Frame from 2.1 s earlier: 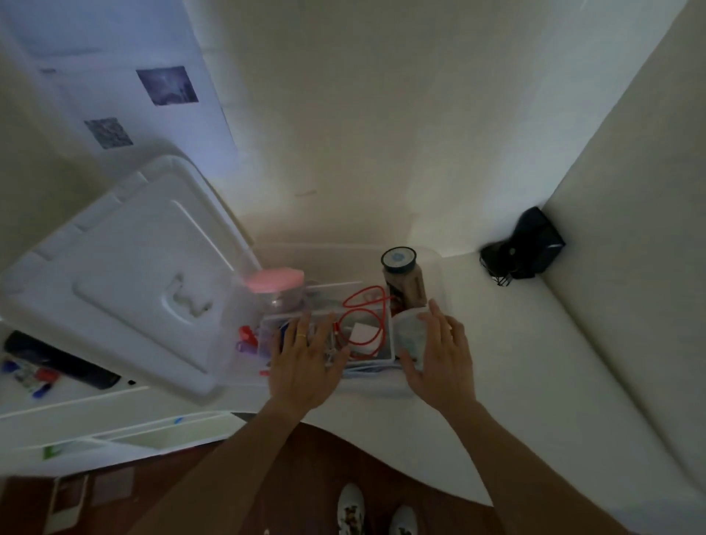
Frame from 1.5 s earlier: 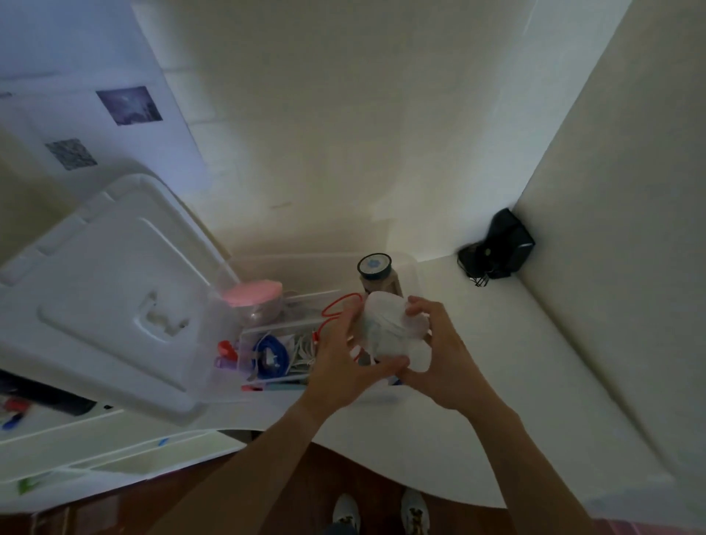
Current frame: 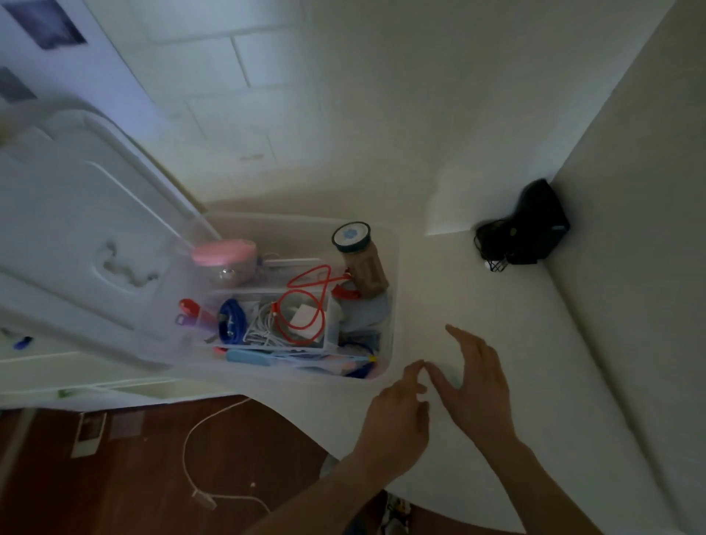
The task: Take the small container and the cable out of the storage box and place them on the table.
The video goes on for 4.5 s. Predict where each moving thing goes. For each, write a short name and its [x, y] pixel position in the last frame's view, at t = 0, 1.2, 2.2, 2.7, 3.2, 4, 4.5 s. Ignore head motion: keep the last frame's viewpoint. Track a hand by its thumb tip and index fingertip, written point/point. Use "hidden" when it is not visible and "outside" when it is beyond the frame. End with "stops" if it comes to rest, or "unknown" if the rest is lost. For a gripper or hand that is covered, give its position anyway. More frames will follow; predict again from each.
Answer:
jar with black-rimmed lid: [360, 257] [458, 313] [466, 314] stops
round container with pink lid: [226, 260] [226, 260] [320, 242] [538, 347] [528, 382] stops
red cable: [309, 303] [309, 303] [309, 303] [309, 303] [309, 303] [324, 299] [346, 236]
left hand: [423, 399]/[424, 361] [405, 302]/[427, 279] [313, 275]/[295, 228] [469, 384]/[476, 338] [461, 394]/[470, 359] [286, 295]/[292, 279] [259, 258]/[262, 253]
right hand: [429, 365]/[449, 328] [437, 323]/[466, 298] [316, 243]/[342, 207] [543, 357]/[587, 343] [526, 389]/[568, 382] [358, 269]/[369, 279] [351, 223]/[357, 210]

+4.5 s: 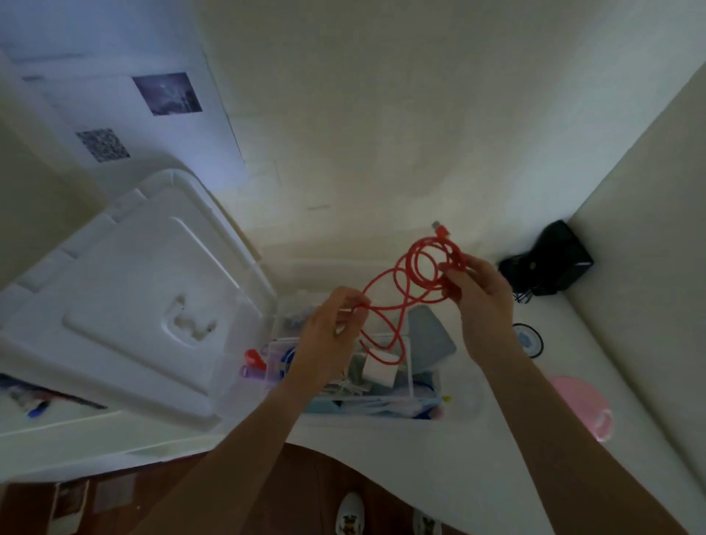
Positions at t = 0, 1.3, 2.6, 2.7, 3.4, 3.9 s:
red cable: [417, 281] [687, 482] stops
clear hinged cable organizer box: [351, 366] [347, 359] [606, 480] [606, 478] [647, 487] [641, 467]
left hand: [364, 309]/[368, 305] [262, 347]/[268, 335] [552, 474]/[541, 423] [553, 474]/[548, 429] [583, 481]/[561, 437] [390, 374]/[380, 356]
right hand: [448, 273]/[451, 261] [410, 351]/[419, 350] [695, 491]/[694, 474] [683, 484]/[687, 466] [692, 474]/outside [432, 368]/[422, 346]

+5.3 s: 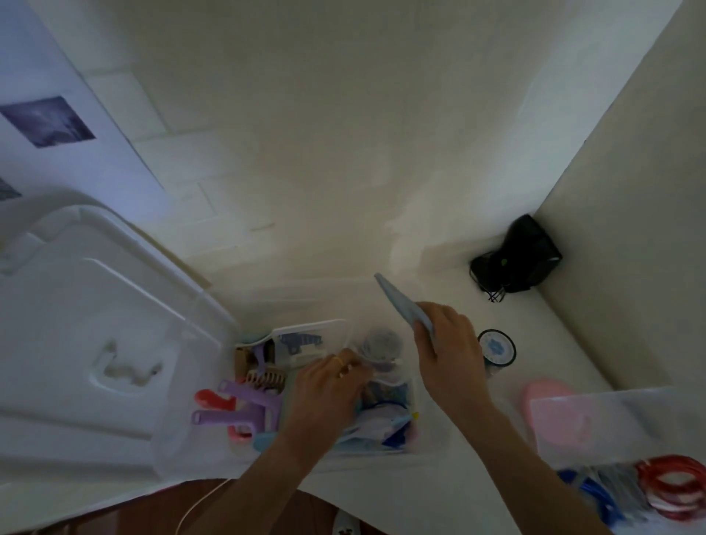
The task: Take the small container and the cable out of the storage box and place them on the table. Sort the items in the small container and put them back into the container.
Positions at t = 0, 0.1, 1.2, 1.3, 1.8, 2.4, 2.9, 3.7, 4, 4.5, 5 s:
flat gray-blue case: [404, 304] [388, 318] [535, 322] [528, 334] [530, 336] stops
coiled light gray cable: [379, 346] [379, 346] [379, 346] [379, 346] [379, 346] [369, 345] [458, 321] [600, 488] [596, 483] stops
clear rectangular container with hair clip: [311, 342] [311, 342] [311, 342] [311, 342] [311, 342] [311, 342] [311, 342] [311, 342] [311, 342] [312, 344] [335, 323]
left hand: [362, 379]/[370, 376] [366, 375]/[373, 371] [514, 366]/[499, 320] [500, 366]/[497, 325] [476, 323]/[469, 301] [330, 367]/[330, 347] [372, 350]/[378, 330] [543, 501]/[562, 464] [391, 409]/[395, 389] [285, 374]/[267, 340] [314, 375]/[281, 315]
right hand: [415, 324]/[414, 307] [379, 355]/[396, 317] [549, 321]/[553, 311] [543, 332]/[546, 327] [516, 303]/[517, 291] [382, 349]/[381, 341] [455, 346]/[460, 341] [627, 532]/[625, 499] [458, 407]/[453, 385] [320, 329]/[338, 318] [362, 356]/[371, 325]

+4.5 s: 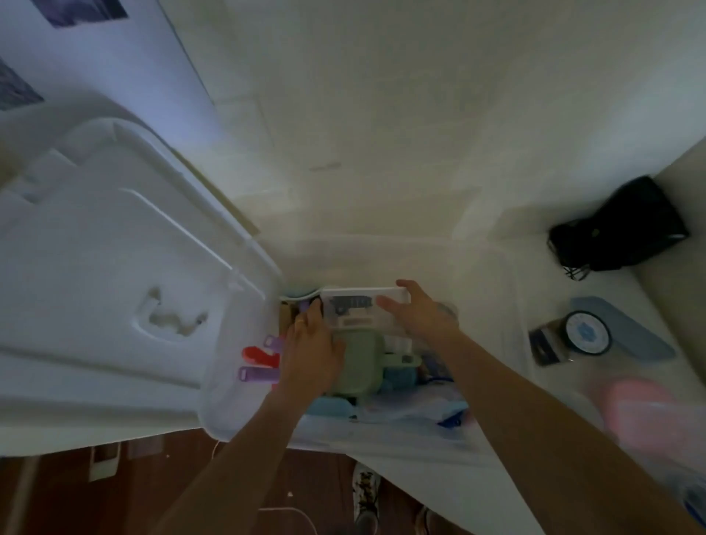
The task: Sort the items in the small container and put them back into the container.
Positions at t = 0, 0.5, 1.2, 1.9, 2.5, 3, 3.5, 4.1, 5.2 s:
clear rectangular container with hair clip: [365, 308] [404, 292] [564, 236] [513, 273] [517, 275] [518, 274] [502, 261] stops
clear zip bag with blue seal and pastel utensils: [410, 406] [410, 406] [410, 406] [410, 406] [410, 406] [410, 406] [410, 406] [410, 406] [397, 326]
left hand: [337, 339]/[319, 300] [380, 351]/[340, 275] [566, 300]/[518, 182] [475, 281]/[460, 244] [481, 309]/[468, 278] [420, 337]/[411, 309] [427, 337]/[419, 312] [384, 375]/[379, 342] [358, 340]/[361, 333]
right hand: [378, 293]/[396, 282] [440, 336]/[453, 300] [606, 298]/[623, 185] [520, 315]/[536, 247] [536, 316]/[545, 243] [565, 284]/[565, 258] [572, 285]/[546, 236] [476, 364]/[469, 347] [458, 340]/[444, 336]

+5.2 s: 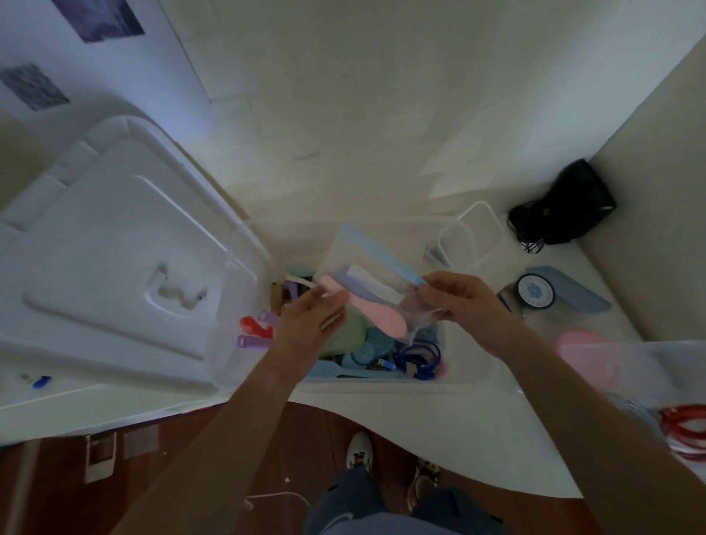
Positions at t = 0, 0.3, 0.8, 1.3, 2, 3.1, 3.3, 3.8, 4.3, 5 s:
clear zip bag with blue seal and pastel utensils: [373, 285] [361, 271] [331, 292] [412, 289] [533, 426] [481, 397] stops
coiled blue cable: [418, 359] [418, 359] [409, 360] [483, 315] [682, 400] [665, 399] stops
small green dustpan: [346, 333] [346, 333] [346, 333] [346, 333] [346, 333] [348, 323] [349, 324] [363, 284] [364, 258] [580, 441]
small green hand brush: hidden hidden hidden hidden hidden hidden hidden [341, 320] [348, 311] [561, 437]
left hand: [341, 299]/[343, 293] [355, 289]/[353, 275] [329, 305]/[326, 291] [410, 299]/[406, 286] [525, 433]/[523, 407] [347, 343]/[334, 291] [339, 359]/[327, 296] [331, 345]/[324, 303] [332, 290]/[338, 291] [592, 413]/[574, 393]
right hand: [422, 291]/[411, 290] [418, 282]/[406, 285] [416, 380]/[421, 365] [499, 321]/[494, 324] [689, 407]/[689, 415] [396, 326]/[403, 301] [380, 326]/[379, 313] [400, 299]/[395, 304] [397, 279]/[389, 277] [642, 454]/[618, 445]

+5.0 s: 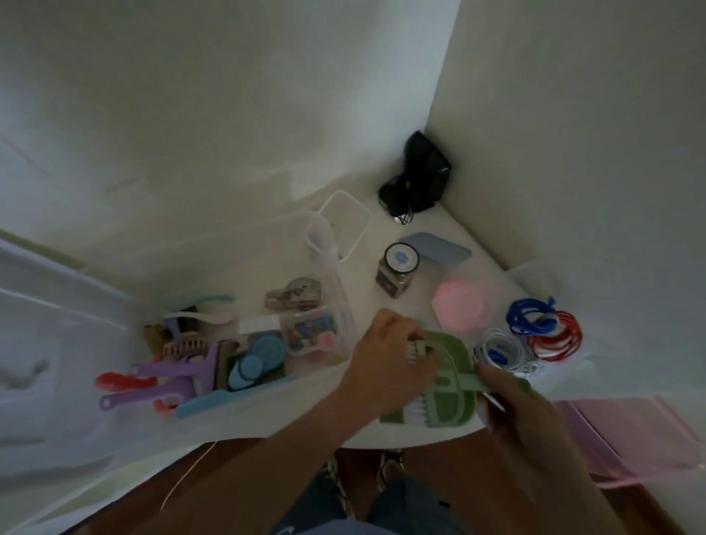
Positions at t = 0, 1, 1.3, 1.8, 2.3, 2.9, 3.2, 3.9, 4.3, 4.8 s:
small green dustpan: [443, 381] [426, 379] [424, 371] stops
small clear container of colorful clips: [310, 332] [310, 332] [310, 332] [302, 334] [310, 319] [244, 266] [245, 248] [371, 206] [404, 199] [373, 237]
small pink clip: [327, 341] [327, 341] [327, 341] [325, 332] [324, 323] hidden hidden [426, 210] [446, 199] [413, 219]
left hand: [435, 353]/[423, 340] [383, 412]/[388, 374] [359, 406]/[365, 387] [290, 356]/[275, 310] [298, 343]/[282, 301] [220, 294]/[204, 243] [228, 269]/[208, 222] [378, 226]/[345, 185] [378, 238]/[356, 234] [357, 255]/[344, 249]
right hand: [477, 375]/[467, 374] [460, 413]/[457, 409] [418, 393]/[424, 392] [314, 346]/[301, 308] [307, 323]/[312, 318] [300, 347]/[301, 343] [309, 352]/[307, 339] [387, 174]/[397, 203] [401, 179]/[432, 187] [375, 215]/[398, 213]

